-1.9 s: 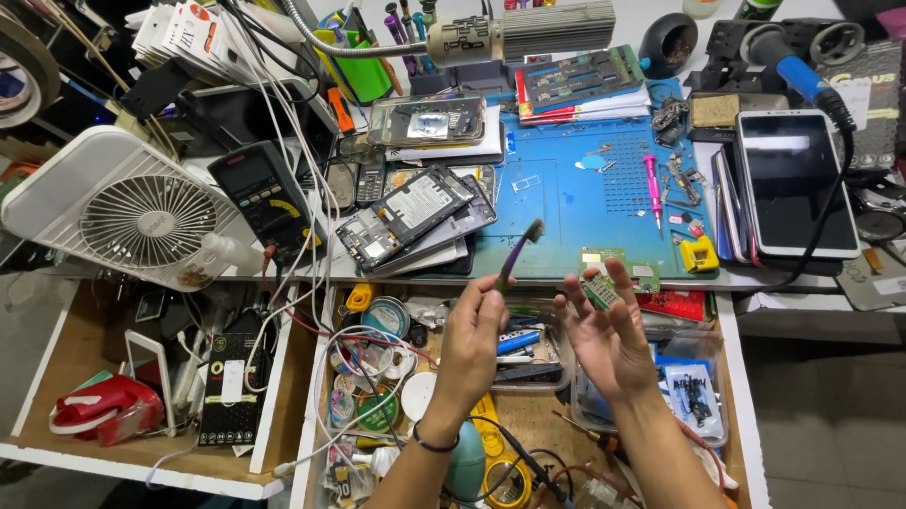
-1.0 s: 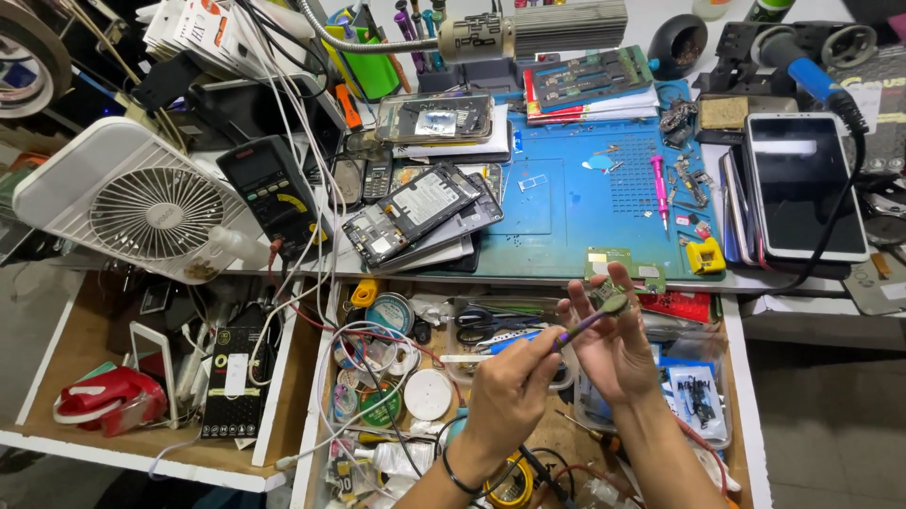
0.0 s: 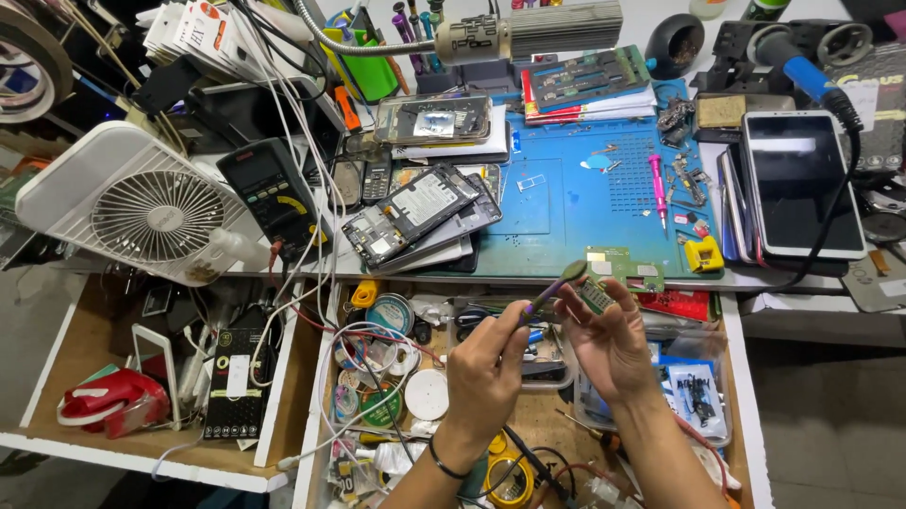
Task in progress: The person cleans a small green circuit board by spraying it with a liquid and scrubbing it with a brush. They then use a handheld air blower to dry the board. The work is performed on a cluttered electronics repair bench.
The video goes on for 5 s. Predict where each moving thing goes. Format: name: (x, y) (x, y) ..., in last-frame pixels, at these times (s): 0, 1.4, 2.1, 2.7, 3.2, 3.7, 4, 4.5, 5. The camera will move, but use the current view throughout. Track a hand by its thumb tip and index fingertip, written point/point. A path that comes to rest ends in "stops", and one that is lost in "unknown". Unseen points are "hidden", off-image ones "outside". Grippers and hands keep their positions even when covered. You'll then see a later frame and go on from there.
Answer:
purple and green toothbrush: (534, 307) (500, 303) (474, 275) (529, 317) (537, 318) (541, 314) (514, 300) (525, 305) (512, 306)
small green circuit board: (595, 296) (565, 309) (582, 298) (591, 298) (600, 292) (597, 293) (592, 293) (602, 296) (613, 297)
left hand: (524, 333)/(525, 302) (481, 312)/(500, 291) (460, 297)/(472, 273) (520, 337)/(525, 311) (527, 339)/(531, 313) (534, 334)/(538, 310) (505, 322)/(507, 295) (514, 325)/(517, 298) (505, 328)/(507, 298)
right hand: (613, 309)/(610, 285) (587, 309)/(564, 292) (605, 306)/(583, 268) (609, 313)/(598, 272) (615, 304)/(607, 270) (612, 306)/(604, 270) (610, 306)/(601, 264) (622, 307)/(606, 264) (636, 308)/(614, 264)

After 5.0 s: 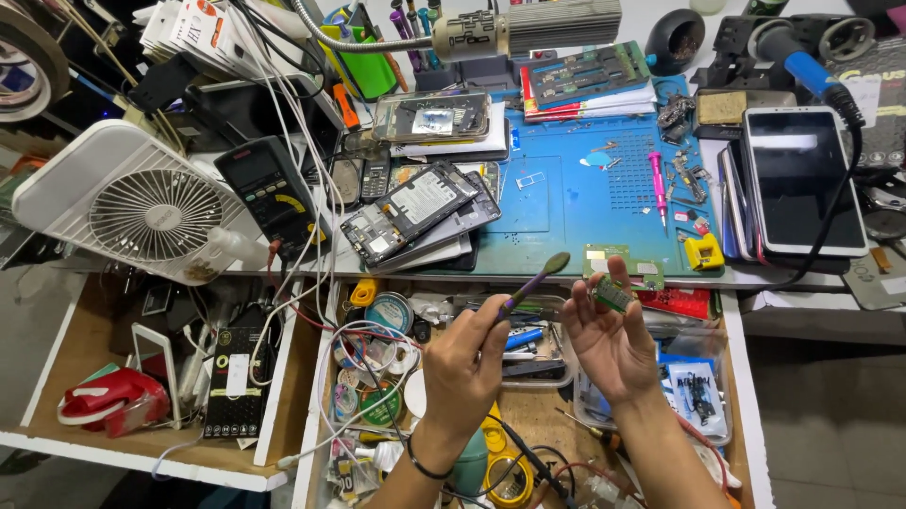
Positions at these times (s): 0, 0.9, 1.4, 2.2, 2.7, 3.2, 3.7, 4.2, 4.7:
purple and green toothbrush: (510, 304) (543, 319) (555, 325) (511, 293) (532, 296) (515, 266) (524, 326) (498, 298) (556, 326)
small green circuit board: (612, 294) (601, 303) (605, 289) (587, 298) (554, 329) (552, 298) (570, 310) (569, 306) (604, 308)
left hand: (503, 326)/(505, 296) (532, 340)/(536, 311) (539, 343)/(551, 325) (507, 312)/(509, 294) (544, 315)/(544, 316) (543, 289)/(541, 298) (516, 343)/(520, 313) (494, 320)/(493, 291) (545, 340)/(552, 312)
right hand: (635, 305)/(612, 261) (622, 316)/(604, 267) (627, 302)/(616, 268) (611, 306)/(593, 269) (577, 317)/(539, 286) (563, 300)/(542, 311) (574, 297)/(563, 308) (580, 304)/(573, 317) (606, 300)/(607, 322)

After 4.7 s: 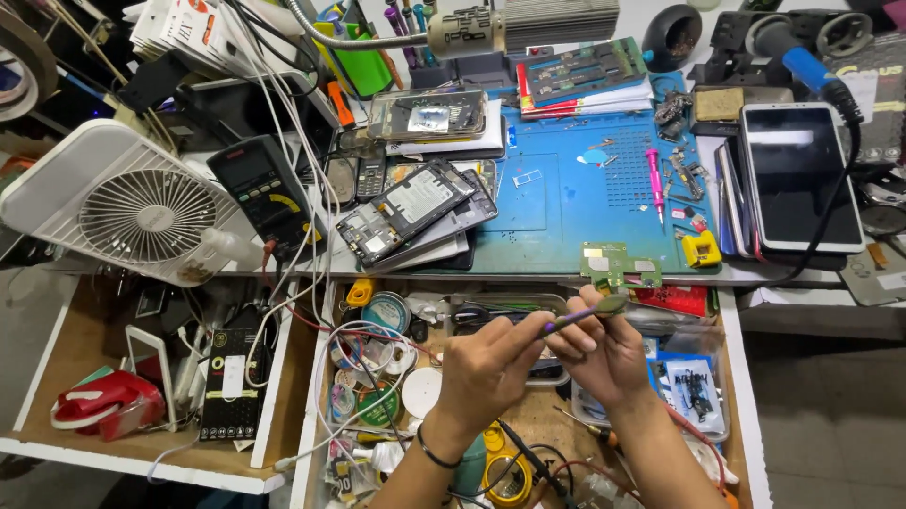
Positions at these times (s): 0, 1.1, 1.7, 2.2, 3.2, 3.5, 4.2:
purple and green toothbrush: (552, 327) (501, 293) (482, 336) (467, 348) stops
small green circuit board: (600, 308) (584, 284) (586, 282) (580, 284) (556, 289) (554, 292) (610, 280)
teal rubber air blower: (469, 464) (469, 464) (469, 464) (469, 464) (487, 475) (489, 487) (481, 489)
left hand: (542, 341)/(548, 313) (485, 300)/(495, 300) (476, 352)/(483, 335) (465, 391)/(475, 372) (457, 484)/(498, 453) (487, 475)/(501, 466) (514, 477)/(514, 451)
right hand: (602, 300)/(604, 322) (597, 280)/(587, 297) (597, 282)/(587, 293) (590, 283)/(581, 294) (563, 296)/(558, 310) (560, 298)/(555, 311) (616, 285)/(611, 312)

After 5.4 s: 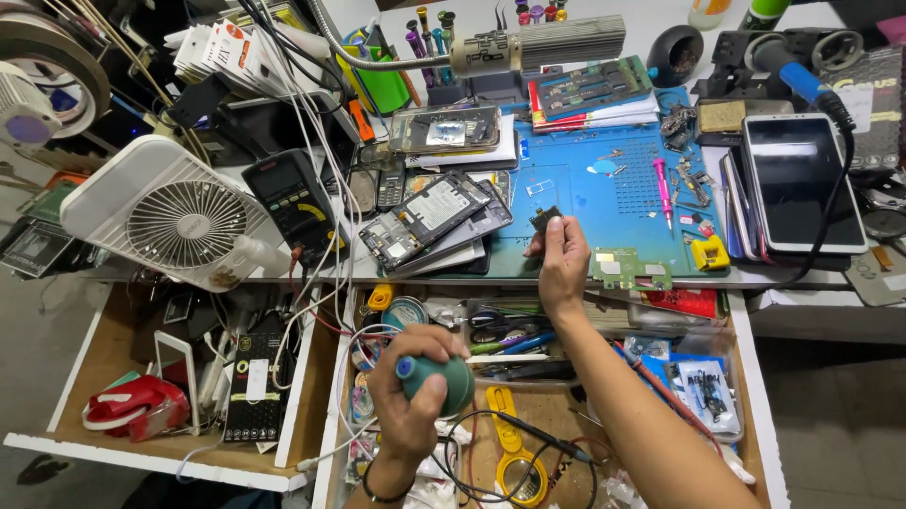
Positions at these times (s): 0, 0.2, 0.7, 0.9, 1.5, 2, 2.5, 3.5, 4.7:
teal rubber air blower: (437, 383) (492, 253) (526, 183) (519, 179) (540, 168) (508, 182) (516, 175) (529, 169) (526, 170)
left hand: (444, 377)/(447, 361) (503, 235)/(501, 236) (538, 155)/(531, 158) (522, 146)/(517, 176) (554, 138)/(550, 140) (513, 151)/(510, 178) (523, 143)/(520, 166) (542, 136)/(534, 159) (542, 144)/(534, 172)

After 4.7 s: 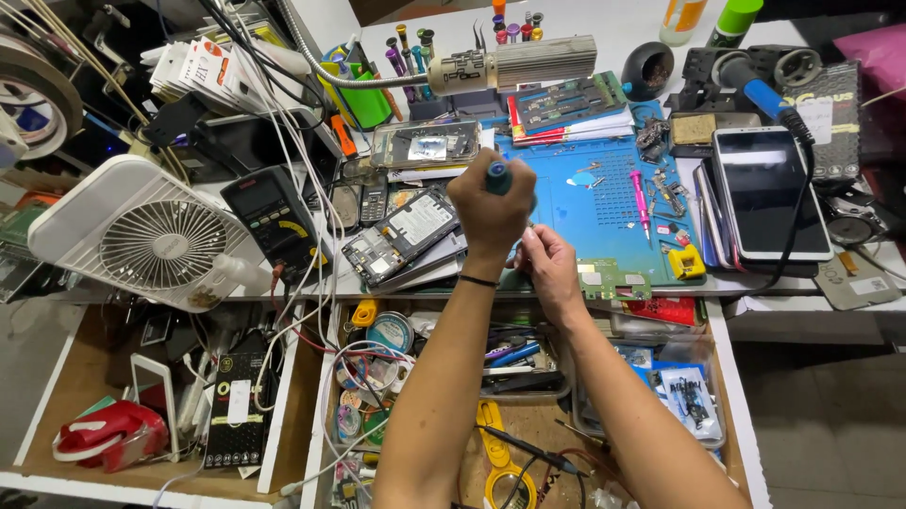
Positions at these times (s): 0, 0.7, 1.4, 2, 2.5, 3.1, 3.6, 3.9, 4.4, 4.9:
small green circuit board: hidden (520, 227) (522, 228) (520, 227) (518, 223) (532, 246) (522, 227) stops
teal rubber air blower: (504, 188) (483, 197) (500, 191) (495, 190) (495, 198) (501, 207) (493, 192) stops
left hand: (518, 162)/(512, 189) (487, 167)/(485, 198) (509, 158)/(506, 173) (501, 153)/(499, 183) (522, 201)/(517, 190) (517, 218)/(516, 205) (511, 156)/(507, 157) (499, 159)/(497, 188) (501, 154)/(501, 175) (507, 159)/(506, 180)
right hand: (526, 229)/(516, 245) (523, 229)/(516, 249) (524, 230)/(517, 249) (524, 230)/(516, 247) (523, 230)/(512, 239) (551, 219)/(518, 235) (532, 227)/(511, 243) (525, 230)/(508, 238) stops

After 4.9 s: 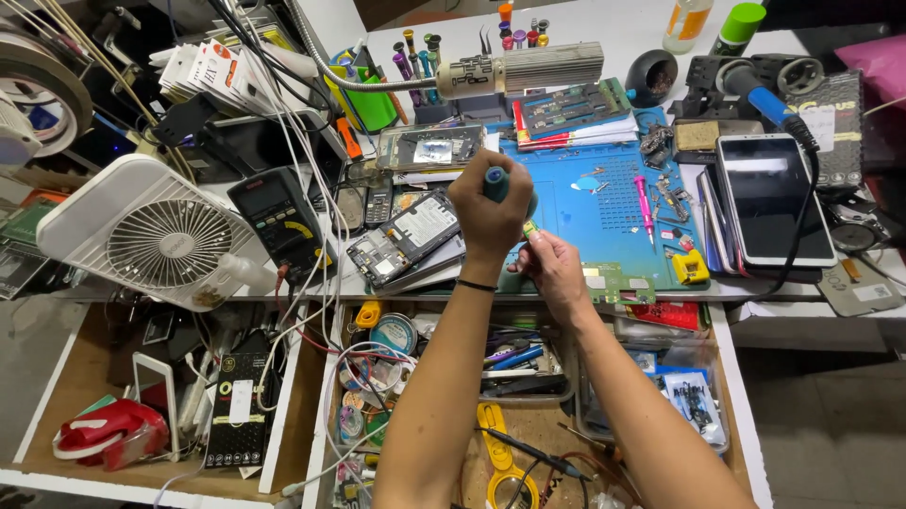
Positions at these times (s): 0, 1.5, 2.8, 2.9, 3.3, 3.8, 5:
teal rubber air blower: (508, 192) (518, 188) (494, 192) (497, 186) (487, 183) (499, 185) (517, 190)
left hand: (516, 161)/(515, 182) (528, 155)/(528, 163) (496, 160)/(494, 188) (501, 152)/(499, 178) (491, 151)/(490, 177) (504, 152)/(503, 167) (525, 162)/(522, 184)

